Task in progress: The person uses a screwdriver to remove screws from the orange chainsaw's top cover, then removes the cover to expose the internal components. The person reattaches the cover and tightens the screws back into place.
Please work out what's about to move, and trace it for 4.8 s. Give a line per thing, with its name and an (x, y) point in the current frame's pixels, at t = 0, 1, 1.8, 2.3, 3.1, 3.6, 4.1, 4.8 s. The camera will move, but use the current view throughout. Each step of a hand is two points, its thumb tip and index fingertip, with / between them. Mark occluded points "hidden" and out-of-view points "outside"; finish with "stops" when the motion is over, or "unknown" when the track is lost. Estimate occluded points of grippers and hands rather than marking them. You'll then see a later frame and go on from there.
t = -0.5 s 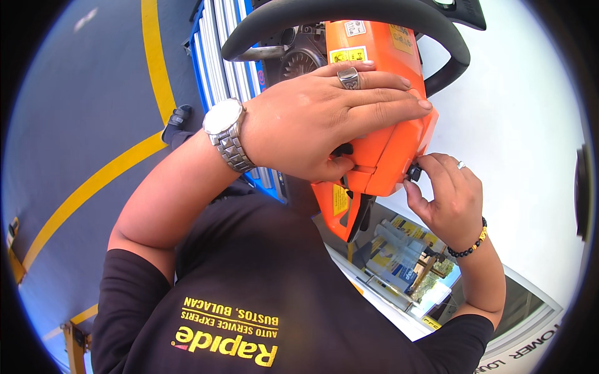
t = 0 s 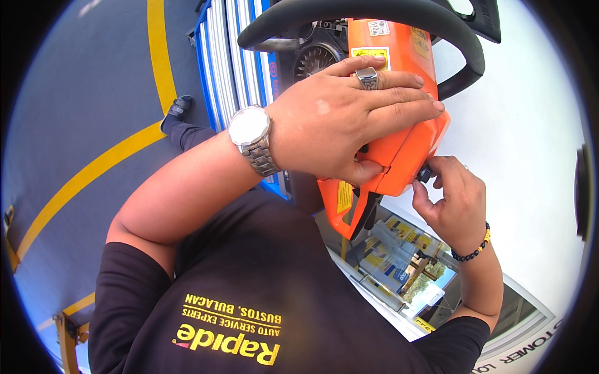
orange air filter cover with black knob: (414, 154) (417, 158) (415, 153) (428, 155) (434, 177) (463, 153) (472, 158) (470, 168)
left hand: (373, 153)/(437, 111) (380, 166)/(431, 115) (378, 166)/(431, 98) (388, 168)/(445, 87) (385, 196)/(442, 123) (411, 198)/(448, 163) (413, 181)/(454, 162) (416, 181)/(457, 160)
right hand: (420, 184)/(429, 167) (419, 193)/(432, 165) (417, 187)/(431, 164) (410, 156)/(441, 101) (410, 182)/(456, 137) (417, 203)/(468, 155) (422, 206)/(471, 154) (443, 181)/(474, 160)

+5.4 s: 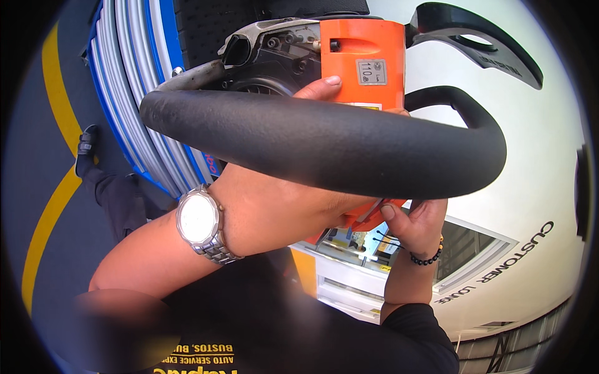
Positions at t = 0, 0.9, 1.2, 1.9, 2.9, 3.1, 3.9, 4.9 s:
orange air filter cover with black knob: (379, 213) (401, 193) (409, 192) (414, 169) (343, 163) (337, 162) (329, 163) (328, 174)
left hand: (359, 210)/(406, 165) (363, 216)/(403, 170) (360, 208)/(408, 165) (368, 174)/(391, 161) (292, 195)/(385, 118) (285, 183)/(376, 126) (292, 202)/(354, 162) (306, 211)/(346, 171)
right hand: (378, 207)/(407, 148) (366, 223)/(416, 131) (368, 221)/(415, 146) (350, 216)/(393, 139) (311, 204)/(376, 143) (307, 205)/(369, 133) (336, 186)/(346, 182) (339, 197)/(346, 197)

